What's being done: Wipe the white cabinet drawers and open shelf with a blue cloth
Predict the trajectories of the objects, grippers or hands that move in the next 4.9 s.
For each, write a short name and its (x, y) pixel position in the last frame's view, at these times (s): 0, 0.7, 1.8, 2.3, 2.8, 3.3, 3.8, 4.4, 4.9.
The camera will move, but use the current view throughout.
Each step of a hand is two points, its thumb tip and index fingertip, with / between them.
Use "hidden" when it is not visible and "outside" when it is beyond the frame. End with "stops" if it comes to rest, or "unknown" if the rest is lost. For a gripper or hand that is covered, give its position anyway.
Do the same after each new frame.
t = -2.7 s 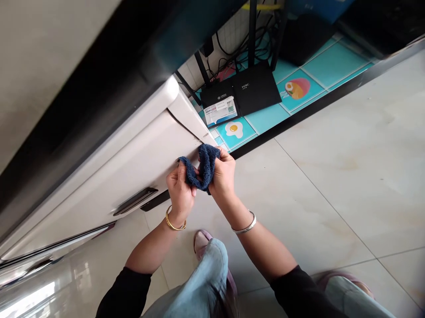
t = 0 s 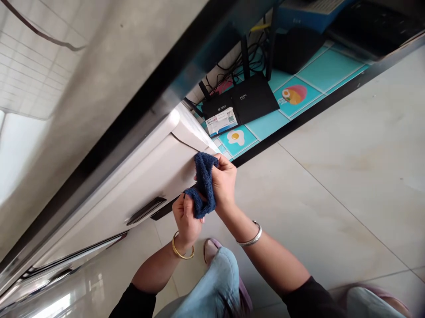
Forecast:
dark blue cloth: (203, 184) (198, 182) (204, 184) (199, 185) (214, 194) (223, 214) (233, 187) (214, 174) (210, 169)
right hand: (199, 160)/(208, 169) (199, 160)/(208, 169) (205, 167)/(211, 172) (209, 171)/(212, 172) (257, 186)/(249, 174) (231, 192)/(224, 186) (227, 170)/(230, 164) (216, 164)/(208, 160) (214, 162)/(206, 163)

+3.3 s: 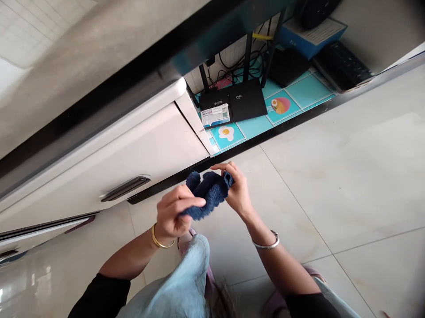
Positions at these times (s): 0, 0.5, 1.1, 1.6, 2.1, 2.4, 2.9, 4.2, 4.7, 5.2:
dark blue cloth: (207, 193) (220, 171) (204, 158) (201, 151) (202, 160) (206, 160) (212, 162) (212, 156) stops
left hand: (191, 214)/(203, 201) (202, 180)/(197, 159) (198, 168)/(198, 155) (201, 174)/(195, 157) (210, 178)/(200, 157) (213, 179)/(203, 159) (212, 186)/(204, 163) (206, 180)/(202, 165) (204, 179)/(200, 163) (205, 179)/(199, 162)
right hand: (216, 177)/(211, 171) (217, 155)/(220, 151) (207, 148)/(201, 143) (207, 144)/(199, 143) (207, 145)/(199, 144) (210, 149)/(204, 145) (206, 145)/(211, 148) (208, 143)/(210, 147) (207, 142)/(208, 146) (206, 139)/(208, 144)

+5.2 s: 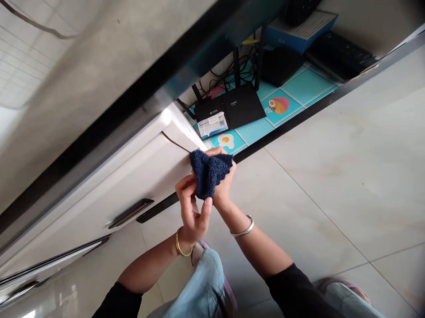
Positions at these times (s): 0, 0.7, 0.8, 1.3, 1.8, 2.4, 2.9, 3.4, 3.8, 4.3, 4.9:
left hand: (209, 197)/(200, 180) (210, 197)/(201, 180) (210, 197)/(200, 180) (215, 197)/(206, 178) (215, 198)/(206, 180) (219, 200)/(206, 182) (218, 200)/(205, 181) (217, 199)/(205, 182) (220, 201)/(208, 181) (223, 204)/(212, 184) (224, 208)/(213, 186)
right hand: (203, 156)/(206, 160) (203, 159)/(206, 161) (204, 159)/(206, 161) (205, 156)/(210, 159) (202, 157)/(208, 160) (202, 154)/(209, 160) (200, 156)/(207, 162) (203, 155)/(207, 160) (204, 153)/(210, 157) (206, 153)/(211, 157) (210, 151)/(211, 158)

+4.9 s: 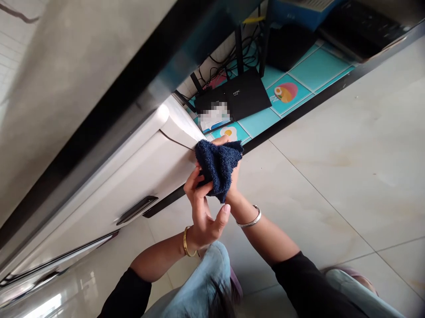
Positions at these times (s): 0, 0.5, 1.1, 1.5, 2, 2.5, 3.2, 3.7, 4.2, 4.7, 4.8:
dark blue cloth: (218, 166) (219, 170) (218, 169) (218, 172) (221, 171) (221, 168) (222, 171) (219, 172) (221, 174) (218, 172) (222, 174)
left hand: (227, 207)/(215, 185) (228, 209)/(216, 185) (228, 210)/(218, 186) (229, 212)/(218, 186) (230, 215)/(221, 188) (232, 211)/(220, 187) (231, 211)/(224, 188) (230, 217)/(221, 191) (231, 216)/(222, 188) (231, 219)/(221, 191) (233, 216)/(223, 188)

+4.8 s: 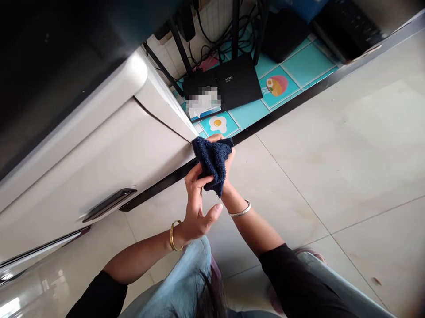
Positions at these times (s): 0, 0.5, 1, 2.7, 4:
dark blue cloth: (213, 161) (211, 155) (212, 159) (208, 147) (214, 145)
left hand: (222, 206)/(213, 177) (219, 211)/(211, 179) (227, 213)/(214, 177) (220, 202)/(216, 168) (218, 198)/(218, 167)
right hand: (203, 136)/(207, 142) (210, 131)/(203, 144) (207, 130)/(203, 137) (197, 123)/(199, 136) (196, 116)/(202, 132)

